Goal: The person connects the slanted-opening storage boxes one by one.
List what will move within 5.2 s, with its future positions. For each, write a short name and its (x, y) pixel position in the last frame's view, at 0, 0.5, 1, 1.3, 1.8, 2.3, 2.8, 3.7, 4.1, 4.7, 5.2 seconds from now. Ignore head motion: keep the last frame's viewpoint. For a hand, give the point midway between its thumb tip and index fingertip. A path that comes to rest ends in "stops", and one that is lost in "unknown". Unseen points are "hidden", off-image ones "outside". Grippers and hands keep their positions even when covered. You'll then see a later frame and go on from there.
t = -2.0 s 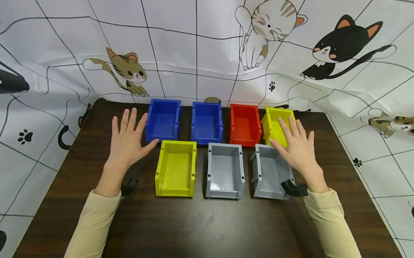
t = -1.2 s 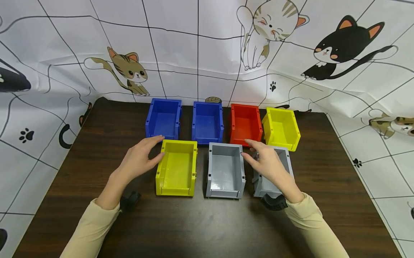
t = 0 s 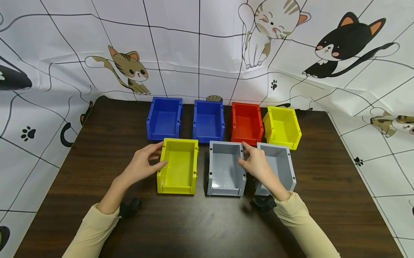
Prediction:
gray storage box: (226, 168) (225, 166) (221, 162) (220, 161) (218, 161) stops
right hand: (238, 150) (236, 147) (233, 143) (232, 142) (231, 142) (230, 145) (229, 148) (229, 145) (211, 144) (188, 153) (189, 149)

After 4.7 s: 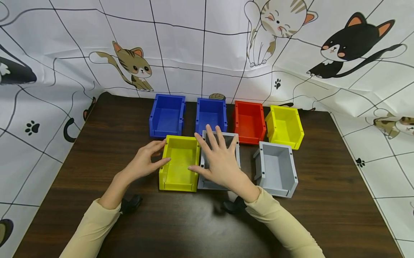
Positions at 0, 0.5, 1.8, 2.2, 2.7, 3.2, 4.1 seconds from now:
right hand: (190, 151) (192, 148) (189, 150) (189, 152) (189, 153) (189, 154) (230, 136)

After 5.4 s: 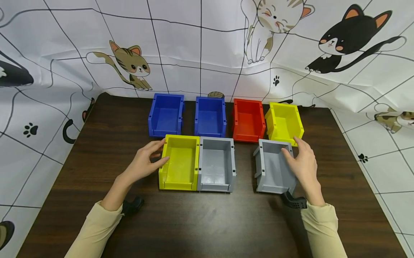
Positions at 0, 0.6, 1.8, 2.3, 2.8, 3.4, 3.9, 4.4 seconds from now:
gray storage box: (276, 166) (276, 166) (267, 161) (262, 159) (259, 160) stops
right hand: (286, 144) (287, 151) (279, 145) (273, 142) (269, 142) (267, 144) (239, 142) (231, 146)

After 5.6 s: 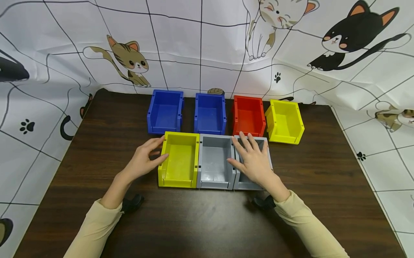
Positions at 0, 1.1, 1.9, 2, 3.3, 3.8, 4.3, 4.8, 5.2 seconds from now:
yellow storage box: (179, 160) (179, 160) hidden hidden (179, 160) (174, 160) (166, 159) (157, 159) (152, 159)
gray storage box: (215, 162) (215, 162) (215, 162) (215, 162) (215, 162) (212, 161) (204, 160) (194, 160) (190, 160)
gray storage box: (253, 163) (252, 164) (253, 164) (253, 164) (253, 164) (248, 163) (240, 162) (231, 161) (226, 160)
yellow storage box: (285, 122) (285, 122) (285, 122) (285, 122) (284, 122) (284, 122) (284, 122) (288, 122) (295, 125)
right hand: (228, 149) (228, 147) (266, 126) (269, 125) (296, 118) (297, 119) (298, 119) (302, 121) (310, 123)

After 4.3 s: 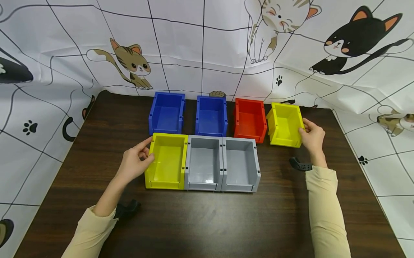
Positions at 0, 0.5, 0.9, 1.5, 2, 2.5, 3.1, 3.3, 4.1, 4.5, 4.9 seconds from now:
yellow storage box: (167, 161) (158, 161) (153, 161) stops
gray storage box: (204, 163) (195, 162) (190, 162) stops
gray storage box: (241, 165) (232, 163) (227, 163) stops
yellow storage box: (285, 125) (289, 125) (296, 128) (294, 137) (277, 151) (269, 156) (267, 157) (266, 158) (266, 158) stops
left hand: (151, 146) (142, 147) (137, 147) stops
right hand: (299, 122) (303, 124) (311, 126) (312, 134) (295, 147) (286, 153) (283, 154) (282, 155) (247, 147) (244, 149) (242, 151)

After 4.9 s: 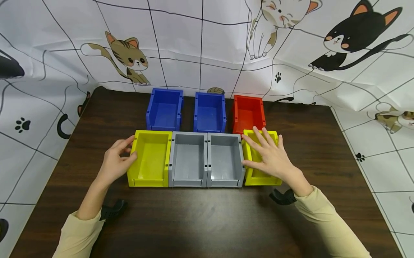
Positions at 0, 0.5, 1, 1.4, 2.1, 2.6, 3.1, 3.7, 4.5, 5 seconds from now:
yellow storage box: (150, 158) (151, 159) (151, 159) (150, 159) (150, 158) (144, 157) (140, 157) (137, 156) stops
gray storage box: (188, 159) (188, 159) (188, 159) (188, 159) (188, 159) (183, 158) (178, 157) (175, 156) stops
gray storage box: (225, 160) (225, 160) (225, 160) (225, 160) (225, 160) (220, 159) (216, 158) (212, 157) stops
yellow storage box: (263, 158) (261, 159) (260, 160) (259, 160) (260, 160) (255, 160) (251, 159) (248, 158) stops
red storage box: (249, 117) (249, 117) (249, 117) (249, 117) (249, 117) (249, 116) (249, 116) (255, 117) (288, 123) (293, 138)
left hand: (134, 144) (134, 145) (133, 145) (133, 145) (132, 144) (126, 143) (123, 142) stops
right hand: (241, 148) (239, 150) (237, 151) (237, 152) (260, 119) (258, 111) (257, 111) (265, 111) (300, 117) (306, 130)

